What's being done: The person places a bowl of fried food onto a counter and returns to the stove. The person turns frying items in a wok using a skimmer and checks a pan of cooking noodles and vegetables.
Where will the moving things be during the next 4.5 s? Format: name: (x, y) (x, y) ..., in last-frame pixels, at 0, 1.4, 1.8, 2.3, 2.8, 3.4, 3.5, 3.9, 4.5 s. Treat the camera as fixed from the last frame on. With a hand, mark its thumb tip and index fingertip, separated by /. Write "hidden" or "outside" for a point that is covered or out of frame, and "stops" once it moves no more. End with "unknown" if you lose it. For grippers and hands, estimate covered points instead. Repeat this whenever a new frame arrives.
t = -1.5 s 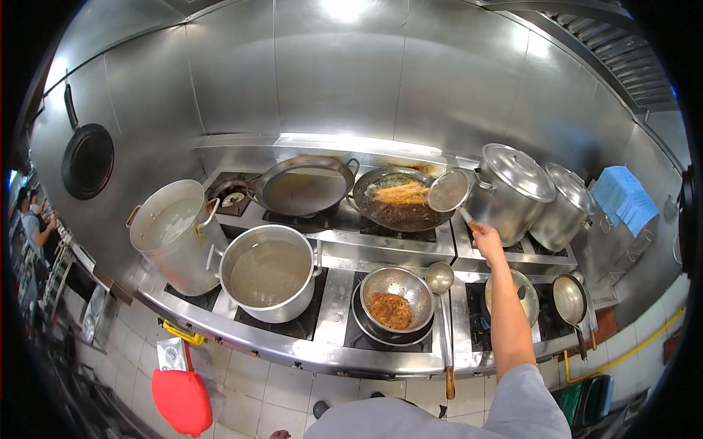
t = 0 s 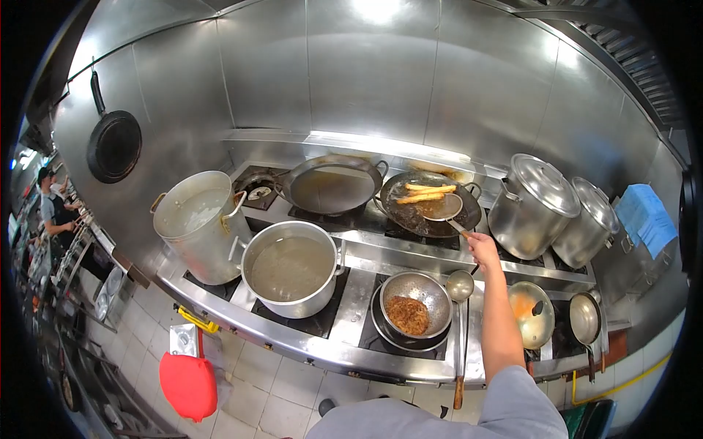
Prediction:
mesh skimmer with wooden handle: hidden (432, 219) (413, 203) (447, 193) (422, 192) (430, 215) (446, 213) (425, 285) (410, 319)
fried spring rolls: hidden (421, 201) (442, 204) (430, 206) (421, 205) stops

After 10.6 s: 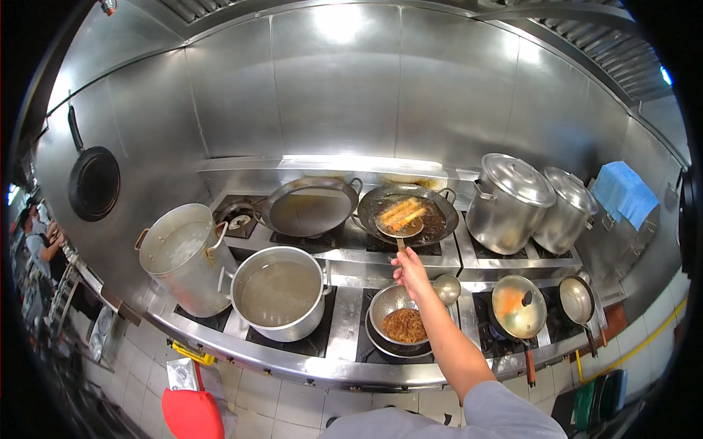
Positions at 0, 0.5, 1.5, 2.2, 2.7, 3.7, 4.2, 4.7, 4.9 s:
glass lid with black knob: (518, 306) (518, 306) (518, 306) (545, 298) (587, 309) (585, 310) (583, 305) (570, 284) (560, 281)

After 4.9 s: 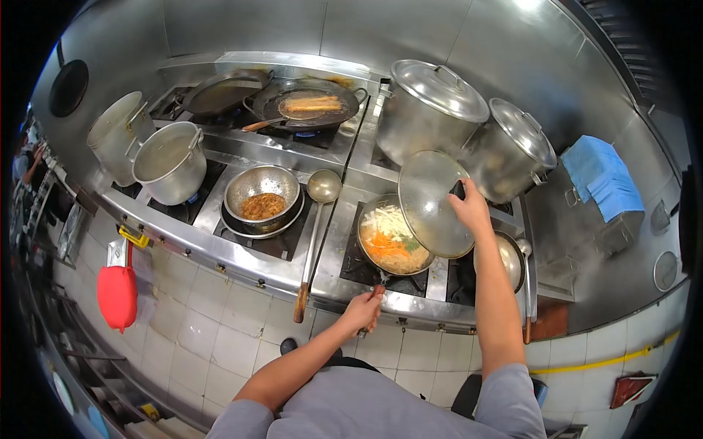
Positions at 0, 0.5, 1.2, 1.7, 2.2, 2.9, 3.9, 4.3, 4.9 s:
glass lid with black knob: (438, 204) (396, 235) (397, 234) (389, 239) (391, 245) (401, 237) stops
left hand: (382, 294)/(382, 300) (382, 294)/(383, 297) (389, 294)/(390, 297) (340, 349)/(343, 352) (222, 385)/(223, 384) (224, 399)/(225, 396) (242, 399)/(241, 398) (245, 398)/(245, 397) (235, 395)/(236, 395)
right hand: (452, 195)/(463, 180) (404, 226)/(409, 210) (406, 232)/(415, 211) (382, 308)/(379, 307) (375, 311)/(373, 312) (341, 391)/(342, 393) (409, 230)/(414, 215) (407, 231)/(415, 218) (316, 260)/(319, 260)

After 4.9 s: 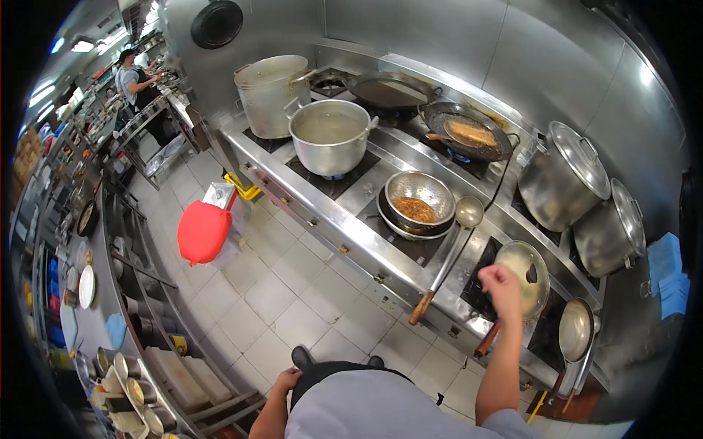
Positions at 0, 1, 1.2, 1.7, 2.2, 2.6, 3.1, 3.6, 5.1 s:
left hand: (302, 370)/(300, 370) (231, 340)/(234, 341) (230, 338)/(232, 338) (202, 305)/(205, 308) (205, 277)/(207, 280) (212, 256)/(214, 257) (205, 263)/(205, 266) (221, 275)/(223, 277) (213, 275)/(214, 275)
right hand: (484, 273)/(484, 273) (341, 340)/(343, 344) (316, 319)/(320, 322) (281, 261)/(284, 263) (288, 272)/(291, 275) (281, 311)/(281, 317) (273, 322)/(274, 326) (281, 314)/(283, 315) (282, 316)/(284, 320)

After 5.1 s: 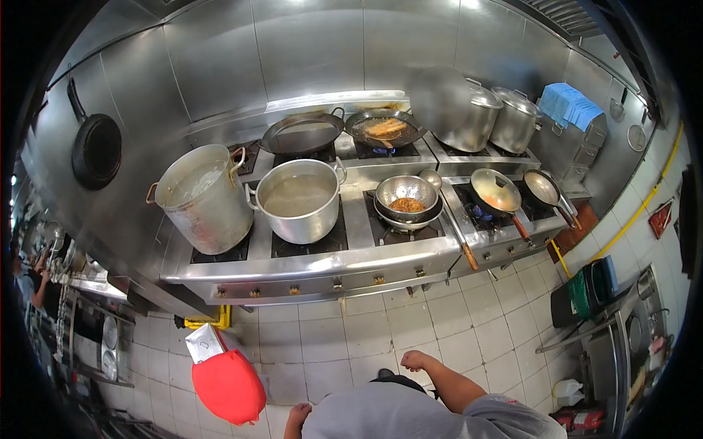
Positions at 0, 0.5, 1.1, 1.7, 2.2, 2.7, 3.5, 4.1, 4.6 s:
mesh skimmer with wooden handle: (384, 135) (384, 135) (384, 135) (384, 135) (383, 137) (388, 134) (413, 127) (399, 128) (387, 140)
left hand: (312, 404)/(310, 403) (314, 401)/(312, 401) (330, 384)/(329, 383) (314, 345)/(315, 347) (311, 352)/(311, 353) (328, 356)/(327, 358) stops
right hand: (401, 362)/(403, 364) (411, 334)/(412, 337) (409, 226)/(406, 223) (408, 192)/(406, 191) (394, 135)/(392, 142) (401, 127)/(400, 128) (415, 138)/(416, 132) (407, 140)/(405, 136) (418, 140)/(410, 138)

